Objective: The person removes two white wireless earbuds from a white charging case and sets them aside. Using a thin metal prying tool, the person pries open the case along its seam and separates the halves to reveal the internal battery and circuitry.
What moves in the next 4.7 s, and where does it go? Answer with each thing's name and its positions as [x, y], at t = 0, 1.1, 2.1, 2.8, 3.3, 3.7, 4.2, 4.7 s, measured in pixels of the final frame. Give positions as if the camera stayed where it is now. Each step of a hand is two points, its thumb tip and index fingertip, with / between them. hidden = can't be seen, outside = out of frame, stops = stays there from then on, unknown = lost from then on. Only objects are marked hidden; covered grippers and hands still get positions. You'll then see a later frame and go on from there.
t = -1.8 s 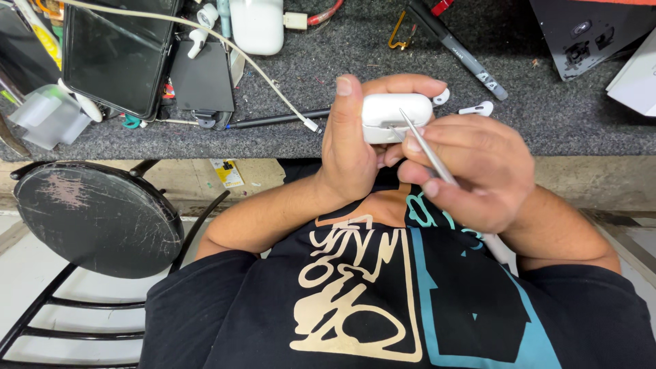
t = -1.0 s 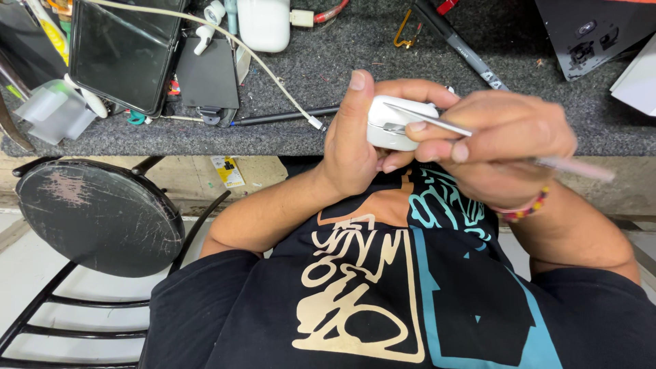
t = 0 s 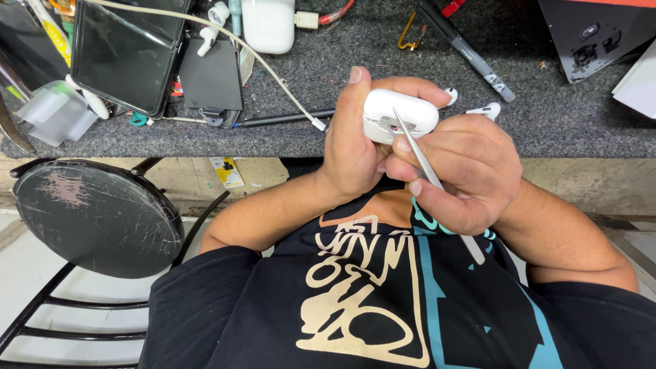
white charging case outer shell: [396, 126] [396, 122] [403, 135] [423, 134] [422, 140] [423, 145] [410, 132] [412, 124]
white case insert with lid and circuit board: [401, 109] [398, 103] [406, 118] [426, 120] [428, 130] [431, 135] [417, 118] [419, 107]
long metal tweezers: [438, 186] [572, 166] [553, 149] [550, 175] [541, 171] [526, 185] [487, 178] [470, 187]
thin metal prying blade: [396, 130] [470, 135] [434, 136] [437, 149] [424, 155] [414, 146] [403, 136] [403, 130]
left hand: [353, 68]/[433, 105] [348, 62]/[435, 105] [361, 80]/[441, 108] [373, 116]/[455, 69] [381, 117]/[462, 91] [379, 121]/[465, 118] [352, 94]/[451, 117] [352, 107]/[450, 105]
right hand: [402, 170]/[417, 182] [484, 169]/[499, 149] [466, 141]/[505, 138] [478, 164]/[523, 148] [459, 167]/[493, 160] [441, 180]/[486, 174] [417, 162]/[465, 168] [406, 158]/[447, 174]

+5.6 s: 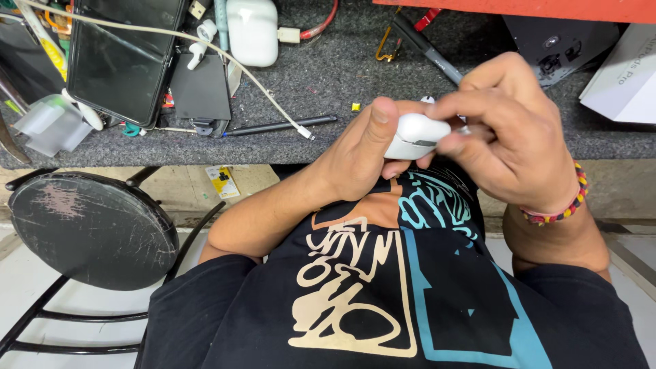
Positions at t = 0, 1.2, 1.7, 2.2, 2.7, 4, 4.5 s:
white charging case outer shell: [410, 144] [426, 146] [413, 130] [412, 116] [404, 110] [425, 79] [425, 79]
white case insert with lid and circuit board: [423, 128] [453, 141] [440, 125] [440, 112] [448, 110] [453, 111] [451, 117]
long metal tweezers: hidden [530, 160] [497, 113] [502, 96] [521, 90] [527, 91] [524, 103]
left hand: [378, 105]/[448, 139] [427, 164]/[439, 101] [412, 110]/[426, 80] [418, 148]/[423, 78] [408, 147]/[412, 74] [427, 141]/[426, 119] [424, 142]/[422, 120]
right hand: [436, 140]/[442, 109] [450, 157]/[456, 111] [439, 133]/[440, 89] [439, 120]/[446, 78] [463, 110]/[465, 66] [473, 112]/[477, 71] [471, 122]/[478, 79]

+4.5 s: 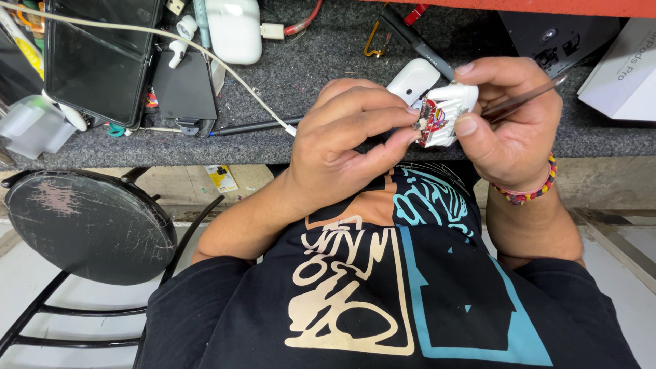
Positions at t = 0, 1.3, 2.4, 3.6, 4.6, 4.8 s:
white case insert with lid and circuit board: [445, 114] [435, 110] [424, 102] [411, 102] [400, 89] [396, 85]
long metal tweezers: [521, 99] [511, 106] [505, 93] [497, 113] [440, 157] [428, 166]
white wireless earbud: hidden hidden hidden hidden [410, 102] [399, 95]
left hand: [416, 140]/[413, 119] [407, 136]/[408, 120] [402, 125]/[406, 76] [388, 119]/[398, 82] [384, 115]/[385, 80] [385, 115]/[385, 79]
right hand: [465, 119]/[473, 74] [449, 113]/[454, 71] [436, 117]/[447, 67] [439, 109]/[439, 74] [415, 113]/[440, 98] [400, 109]/[414, 89]

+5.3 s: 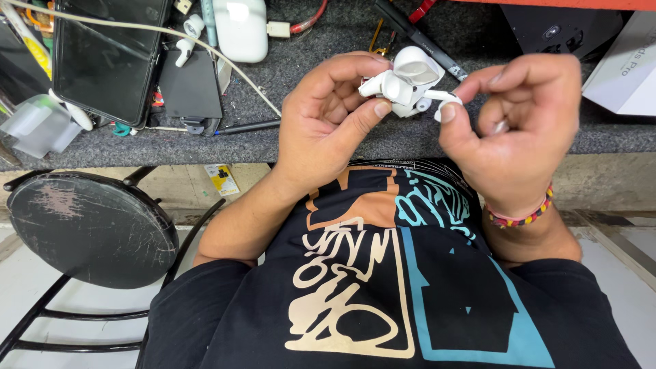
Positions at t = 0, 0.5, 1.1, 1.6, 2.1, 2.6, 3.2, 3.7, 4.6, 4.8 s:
white case insert with lid and circuit board: [400, 80] [404, 88] [384, 69] [388, 70] [404, 85] [400, 94] [395, 83] [421, 91] outside outside
long metal tweezers: [502, 125] [479, 115] [454, 105] [454, 141] [454, 184] [465, 169] [446, 153] [518, 89] [493, 109] [431, 110]
white wireless earbud: [445, 103] [416, 100] [397, 86] [401, 90] hidden hidden hidden hidden hidden hidden
white wireless earbud: [422, 105] [422, 105] [423, 105] [444, 100] [419, 93] [420, 89] hidden hidden hidden hidden
left hand: [383, 110]/[379, 78] [386, 116]/[383, 92] [371, 104]/[360, 71] [375, 104]/[368, 68] [387, 117]/[387, 81] [388, 120]/[391, 85] [387, 106]/[385, 59] [410, 127]/[396, 62] [434, 31]/outside [433, 12]/outside
right hand: [444, 105]/[500, 85] [441, 87]/[461, 95] [431, 107]/[448, 94] [435, 111]/[456, 101] [406, 123]/[425, 110] [404, 117]/[436, 115] [397, 121]/[425, 90] [456, 118]/[435, 80] [441, 97]/[452, 70] [422, 101]/[421, 79]

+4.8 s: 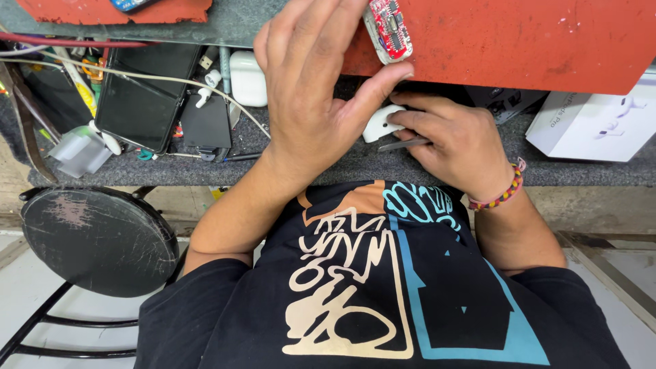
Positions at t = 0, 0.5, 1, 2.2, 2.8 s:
white case insert with lid and circuit board: [387, 29] [406, 45] [446, 118] [440, 142] [389, 40]
long metal tweezers: [408, 144] [507, 137] [548, 136] [518, 209] [405, 154]
left hand: [402, 72]/outside [412, 87]/[384, 11] [424, 163]/[382, 73] [405, 180]/[397, 109] [381, 67]/[367, 27]
right hand: [401, 135]/[398, 118] [439, 120]/[455, 91] [467, 145]/[471, 108] [458, 158]/[518, 134] [398, 138]/[392, 119]

